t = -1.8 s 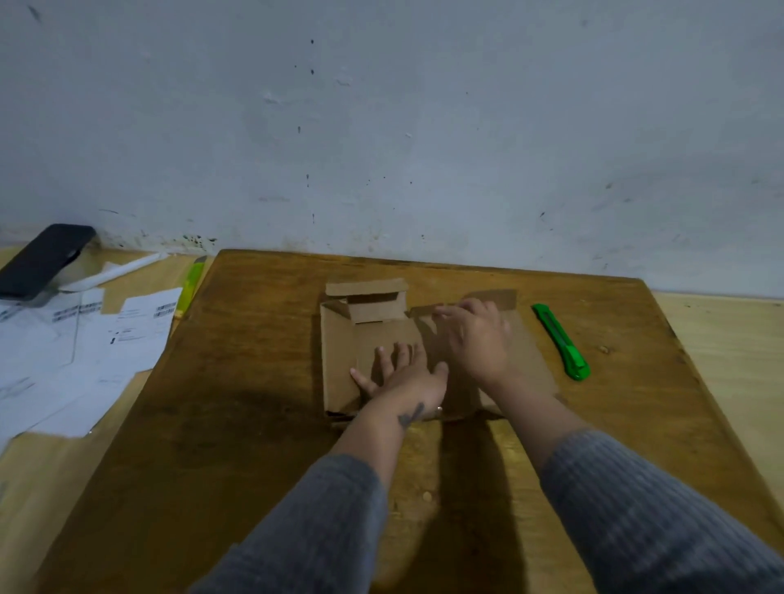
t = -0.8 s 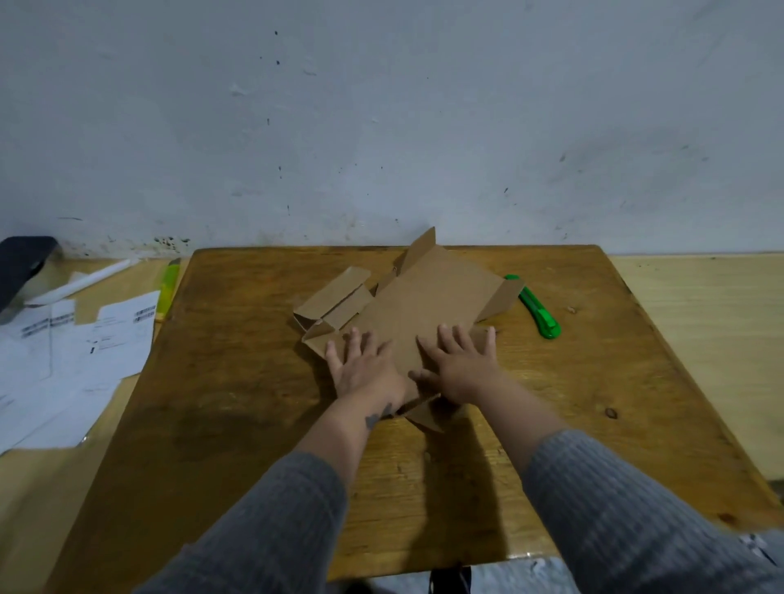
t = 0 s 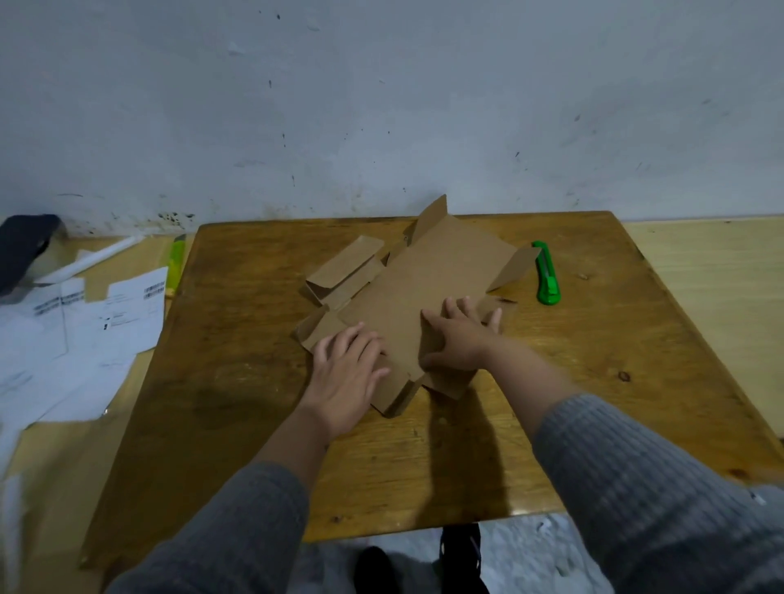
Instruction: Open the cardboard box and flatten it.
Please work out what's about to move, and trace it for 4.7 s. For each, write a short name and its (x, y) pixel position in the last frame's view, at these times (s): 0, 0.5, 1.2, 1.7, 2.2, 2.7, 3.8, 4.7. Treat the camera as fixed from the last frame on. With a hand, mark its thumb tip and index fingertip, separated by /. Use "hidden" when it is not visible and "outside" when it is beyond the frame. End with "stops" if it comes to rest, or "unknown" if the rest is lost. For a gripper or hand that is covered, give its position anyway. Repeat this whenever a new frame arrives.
brown cardboard box: (410, 304) (419, 339) (429, 384) (429, 385) (426, 379) (425, 369) (425, 362) (422, 361)
left hand: (386, 362)/(389, 347) (440, 409)/(429, 405) (449, 488)/(419, 433) (457, 501)/(382, 443) (437, 483)/(397, 422) (407, 453)/(357, 420) (438, 448)/(406, 381) (375, 454)/(397, 390)
right hand: (418, 354)/(424, 310) (451, 410)/(441, 404) (516, 480)/(513, 433) (487, 473)/(483, 425) (477, 466)/(471, 431) (478, 431)/(511, 413) (470, 426)/(462, 378) (495, 452)/(463, 395)

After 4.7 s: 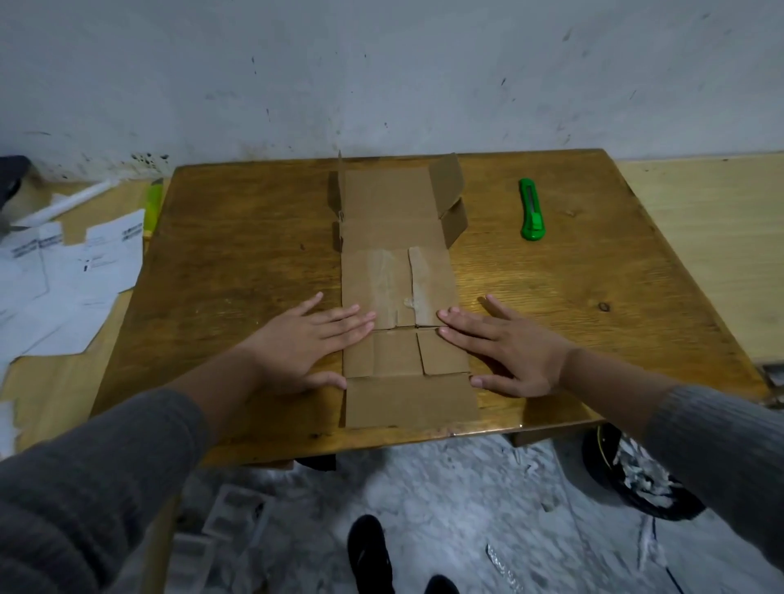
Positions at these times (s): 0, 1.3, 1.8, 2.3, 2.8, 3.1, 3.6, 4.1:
brown cardboard box: (399, 289) (396, 243) (403, 239) (410, 237) (410, 234) (410, 234) (397, 239) (387, 228)
left hand: (353, 376)/(375, 318) (359, 304)/(321, 273) (376, 292)/(366, 249) (412, 272)/(362, 215) (435, 258)/(422, 222) (432, 259)/(421, 225) (407, 265)/(410, 229) (382, 255)/(395, 225)
right hand: (470, 374)/(441, 323) (450, 289)/(449, 265) (443, 286)/(442, 271) (437, 290)/(474, 219) (438, 290)/(439, 226) (460, 208)/(478, 189) (433, 205)/(459, 180) (429, 203)/(462, 171)

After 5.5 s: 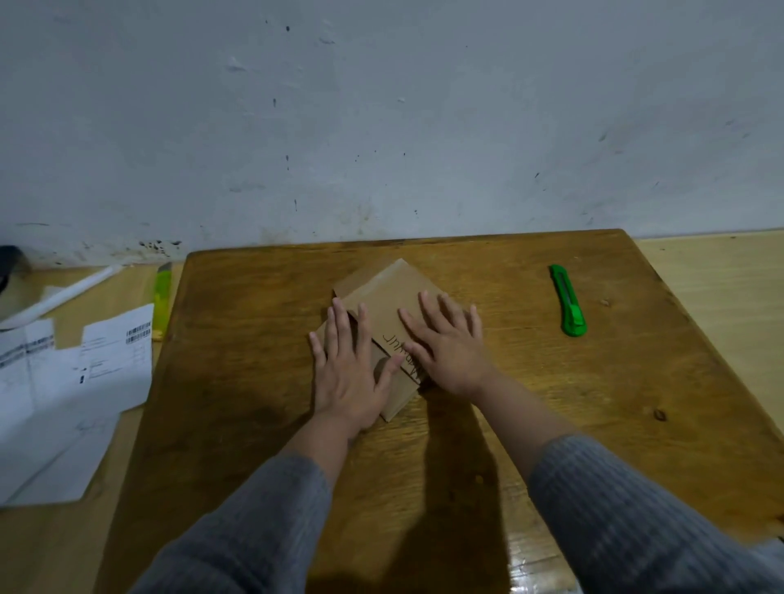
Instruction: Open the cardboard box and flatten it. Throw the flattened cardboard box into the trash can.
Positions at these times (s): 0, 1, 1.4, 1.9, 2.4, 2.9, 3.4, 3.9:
brown cardboard box: (387, 333) (427, 348) (631, 390) outside outside outside (695, 527) (677, 519)
left hand: (398, 348)/(354, 302) (419, 372)/(373, 304) (614, 418)/(573, 322) outside outside (769, 568)/(750, 508) (684, 547)/(652, 500) (671, 557)/(643, 524)
right hand: (409, 338)/(404, 303) (469, 334)/(479, 292) (695, 395)/(722, 341) outside outside outside (722, 546)/(736, 524) (698, 543)/(701, 518)

